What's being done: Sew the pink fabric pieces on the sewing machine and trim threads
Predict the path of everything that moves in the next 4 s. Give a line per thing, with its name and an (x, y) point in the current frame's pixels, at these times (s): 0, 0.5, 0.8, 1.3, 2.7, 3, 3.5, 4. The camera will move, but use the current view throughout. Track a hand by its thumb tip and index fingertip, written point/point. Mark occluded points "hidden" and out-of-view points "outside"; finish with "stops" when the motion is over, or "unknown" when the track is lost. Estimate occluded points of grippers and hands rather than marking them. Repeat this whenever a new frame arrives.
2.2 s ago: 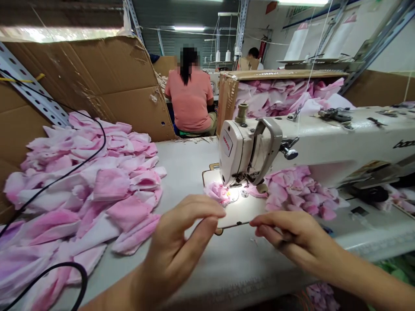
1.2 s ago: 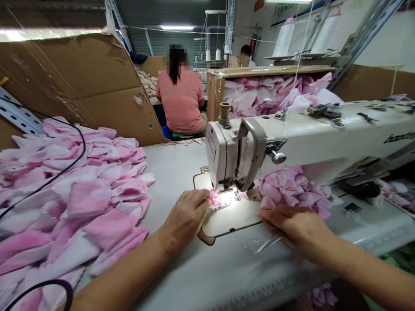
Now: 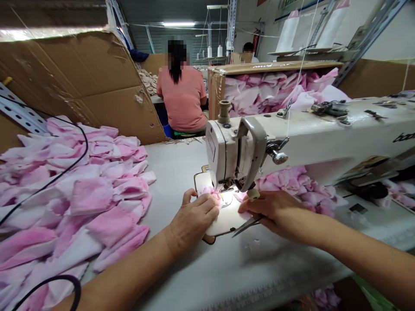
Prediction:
metal tweezers: (246, 225) (242, 241) (243, 244) (246, 219) (226, 241) (203, 229) (195, 245) (247, 226)
small pale pink fabric piece: (245, 212) (230, 228) (231, 228) (217, 218) (202, 233) (173, 225) (181, 230) (217, 209)
left hand: (217, 219)/(217, 218) (231, 224)/(232, 230) (236, 229)/(234, 236) (223, 220)/(221, 233) (201, 233)/(210, 245) (175, 228)/(172, 236) (181, 234)/(183, 239) (212, 220)/(222, 215)
right hand: (258, 212)/(241, 214) (239, 224)/(231, 227) (240, 225)/(229, 224) (249, 230)/(252, 249) (227, 250)/(230, 262) (201, 235)/(207, 252) (196, 252)/(202, 269) (247, 235)/(250, 247)

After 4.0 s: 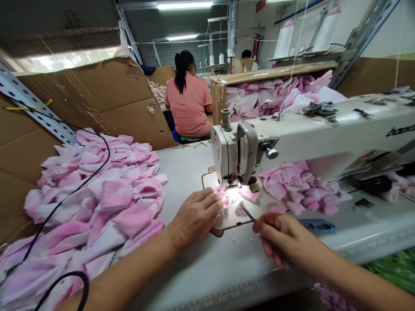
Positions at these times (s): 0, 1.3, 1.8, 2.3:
metal tweezers: (252, 217) (254, 228) (239, 214) (246, 209)
small pale pink fabric piece: (224, 203) (231, 200) (232, 199) (232, 203)
left hand: (219, 213)/(229, 209) (232, 210)/(233, 211) (231, 209)/(238, 206) (228, 209)/(236, 206)
right hand: (251, 225)/(255, 237) (239, 211)/(242, 220) (248, 219)/(252, 231) (260, 211)/(261, 219)

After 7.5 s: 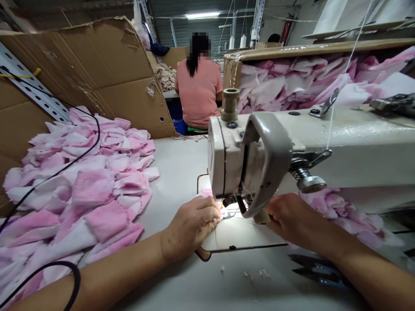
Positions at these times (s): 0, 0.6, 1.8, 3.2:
metal tweezers: hidden (251, 208) (240, 219) hidden
left hand: (219, 216)/(221, 225) (221, 221)/(223, 228) (215, 231)/(231, 219) (210, 229)/(223, 229)
right hand: (258, 210)/(272, 224) (262, 209)/(273, 224) (257, 214)/(268, 231) (264, 212)/(260, 220)

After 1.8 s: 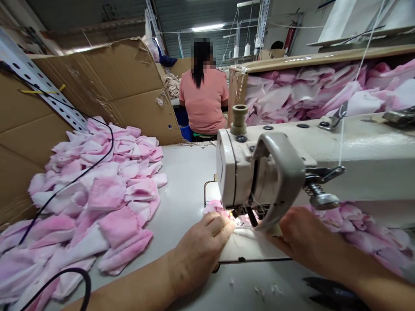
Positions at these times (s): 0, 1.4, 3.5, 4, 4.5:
left hand: (223, 239)/(240, 228) (219, 238)/(232, 237) unknown
right hand: (267, 224)/(280, 242) (274, 221)/(270, 229) (264, 224)/(260, 229) (266, 225)/(276, 238) (267, 220)/(277, 234)

